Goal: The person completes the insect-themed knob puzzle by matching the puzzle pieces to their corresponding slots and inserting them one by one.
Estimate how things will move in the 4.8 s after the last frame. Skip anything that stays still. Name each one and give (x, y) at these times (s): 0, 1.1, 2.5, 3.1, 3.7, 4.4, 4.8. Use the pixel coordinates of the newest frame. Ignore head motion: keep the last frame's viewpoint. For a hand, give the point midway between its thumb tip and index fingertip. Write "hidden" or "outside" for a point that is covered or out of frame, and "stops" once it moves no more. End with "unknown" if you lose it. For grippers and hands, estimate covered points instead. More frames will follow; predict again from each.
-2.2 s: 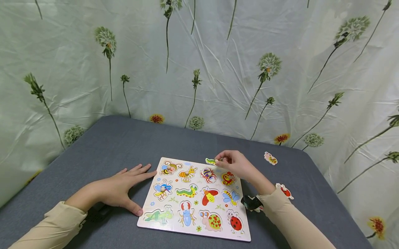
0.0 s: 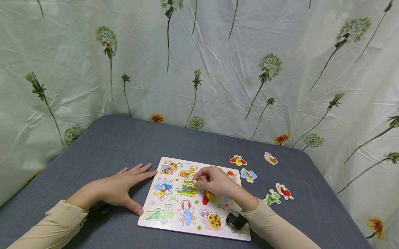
green caterpillar puzzle piece: (191, 183) (185, 191) stops
right hand: (192, 185) (185, 194) (185, 195) (191, 185) (209, 169) (226, 158) (232, 157)

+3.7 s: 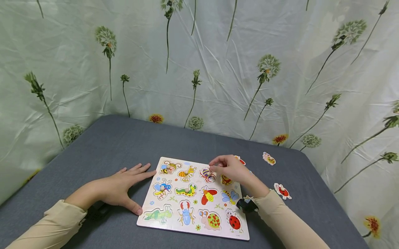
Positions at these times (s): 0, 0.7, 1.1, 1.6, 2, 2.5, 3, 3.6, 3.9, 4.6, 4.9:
right hand: (208, 168) (225, 158) (231, 157) (236, 160) stops

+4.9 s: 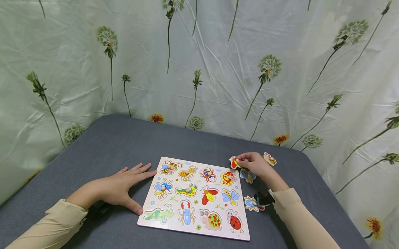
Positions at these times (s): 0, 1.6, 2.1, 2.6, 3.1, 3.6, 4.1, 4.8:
red-winged insect puzzle piece: (236, 163) (223, 181) (217, 186) (215, 188) (212, 192) (210, 194) stops
right hand: (235, 162) (221, 180) (216, 185) (214, 187) (209, 191) (208, 194) stops

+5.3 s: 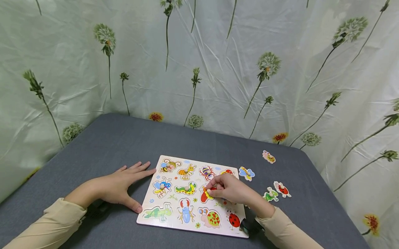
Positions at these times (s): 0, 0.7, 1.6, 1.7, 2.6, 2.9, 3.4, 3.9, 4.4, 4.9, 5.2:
right hand: (206, 195) (222, 178) (243, 166) (244, 166) (245, 173) (245, 174) stops

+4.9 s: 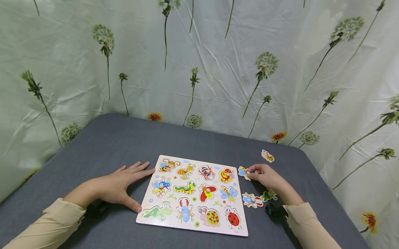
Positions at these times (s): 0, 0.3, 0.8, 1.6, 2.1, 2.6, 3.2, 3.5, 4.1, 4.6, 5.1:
blue-winged insect puzzle piece: (245, 173) (245, 173) (244, 174) (241, 176) (237, 183) (234, 190) (230, 194) stops
right hand: (246, 175) (246, 176) (245, 175) (242, 178) (239, 184) (235, 191) (231, 195) (229, 195) (229, 195) (228, 197) (234, 191)

